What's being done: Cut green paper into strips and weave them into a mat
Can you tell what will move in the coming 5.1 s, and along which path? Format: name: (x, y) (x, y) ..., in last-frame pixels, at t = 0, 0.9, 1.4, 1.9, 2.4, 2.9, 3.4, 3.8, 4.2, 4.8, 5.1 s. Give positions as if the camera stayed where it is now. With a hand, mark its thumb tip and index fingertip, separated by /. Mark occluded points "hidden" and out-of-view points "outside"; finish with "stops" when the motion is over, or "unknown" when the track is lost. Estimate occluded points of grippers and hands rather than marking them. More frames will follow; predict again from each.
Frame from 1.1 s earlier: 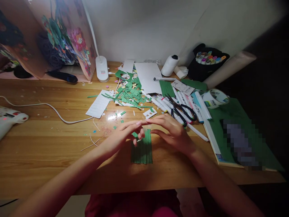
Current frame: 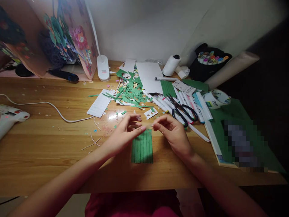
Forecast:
piece of clear tape: (149, 127) (146, 126) (145, 125) (141, 127) (141, 127) (142, 126) hidden hidden hidden hidden hidden
left hand: (145, 126)/(141, 118) (142, 127)/(137, 115) (139, 126)/(134, 113) (136, 124)/(135, 109) (135, 124)/(138, 109) (135, 123)/(138, 111) (138, 117)/(136, 108) (149, 136)/(148, 117) (146, 135)/(149, 116) (147, 128)/(142, 112) (149, 134)/(141, 113)
right hand: (153, 124)/(155, 125) (151, 124)/(153, 125) (151, 124)/(153, 125) (147, 127)/(149, 128) (147, 127)/(149, 130) (147, 125)/(150, 128) (156, 125)/(160, 125) (148, 139)/(149, 130) (148, 141)/(148, 132) (142, 134)/(143, 134) (144, 135)/(146, 135)

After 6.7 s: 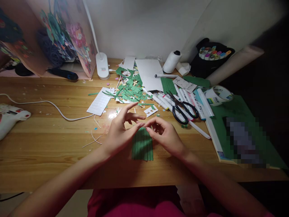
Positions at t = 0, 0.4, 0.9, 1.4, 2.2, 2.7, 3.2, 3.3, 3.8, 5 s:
left hand: (143, 124)/(139, 103) (140, 119)/(136, 107) (138, 118)/(131, 111) (135, 121)/(128, 112) (134, 123)/(130, 114) (134, 123)/(130, 114) (135, 123)/(132, 115) (135, 123)/(132, 115) (135, 123)/(132, 116) (140, 120)/(137, 112)
right hand: (146, 128)/(146, 128) (145, 129)/(145, 126) (148, 122)/(148, 123) (144, 123)/(147, 120) (144, 124)/(146, 125) (145, 124)/(147, 124) (144, 124)/(147, 124) (144, 124)/(147, 124) (144, 124)/(148, 124) (148, 120)/(151, 120)

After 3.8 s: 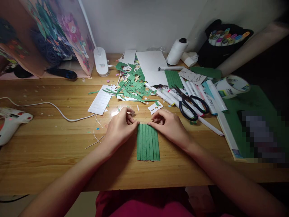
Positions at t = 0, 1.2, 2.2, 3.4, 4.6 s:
piece of clear tape: (144, 123) (149, 118) (154, 120) (151, 123) (148, 123)
left hand: (138, 122)/(135, 114) (144, 118)/(140, 110) (150, 119)/(149, 121) (149, 121)/(144, 123) (144, 120)/(136, 118)
right hand: (149, 122)/(153, 122) (152, 118)/(155, 118) (158, 120)/(162, 122) (155, 123)/(161, 126) (149, 122)/(165, 122)

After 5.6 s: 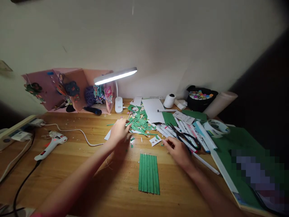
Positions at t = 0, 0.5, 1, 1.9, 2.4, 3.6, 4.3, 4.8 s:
black scissors: (183, 136) (181, 141) (182, 138) (160, 164) (163, 168) (161, 169) (161, 169) (158, 167)
green lined paper sheet: (169, 119) (169, 119) (171, 114) (136, 134) hidden (138, 137) stops
left hand: (130, 125)/(129, 124) (166, 116)/(161, 115) (169, 112)/(165, 111) (134, 132)/(132, 129) unknown
right hand: (164, 140)/(165, 145) (183, 140)/(184, 137) (184, 141)/(186, 136) (164, 160)/(152, 172) (168, 164)/(154, 177) (166, 165)/(155, 178) (166, 165)/(155, 178) (163, 164)/(154, 176)

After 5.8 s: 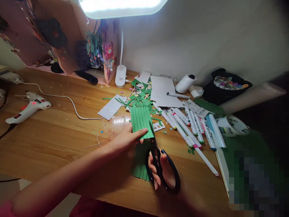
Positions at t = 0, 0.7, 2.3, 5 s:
black scissors: (158, 156) (160, 154) (164, 151) (156, 160)
green lined paper sheet: (142, 122) (146, 127) (151, 133) (141, 120)
left hand: (150, 129)/(149, 132) (153, 135)/(147, 140) (158, 142)/(151, 148) (149, 127)/(150, 126)
right hand: (163, 154)/(148, 160) (163, 151)/(147, 159) (170, 148)/(153, 170) (160, 160)/(147, 167)

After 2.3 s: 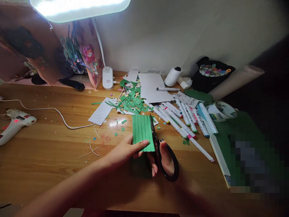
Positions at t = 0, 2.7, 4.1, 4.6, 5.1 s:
black scissors: (158, 148) (151, 159) (154, 155) (157, 155) (158, 152)
green lined paper sheet: (143, 133) (132, 121) (139, 129) (142, 133) (145, 135)
left hand: (150, 141)/(145, 147) (139, 127)/(141, 125) (148, 136)/(147, 138) (151, 139)/(146, 144) (154, 144)/(150, 147)
right hand: (164, 144)/(150, 168) (154, 158)/(144, 167) (157, 151)/(145, 162) (159, 149)/(147, 168) unknown

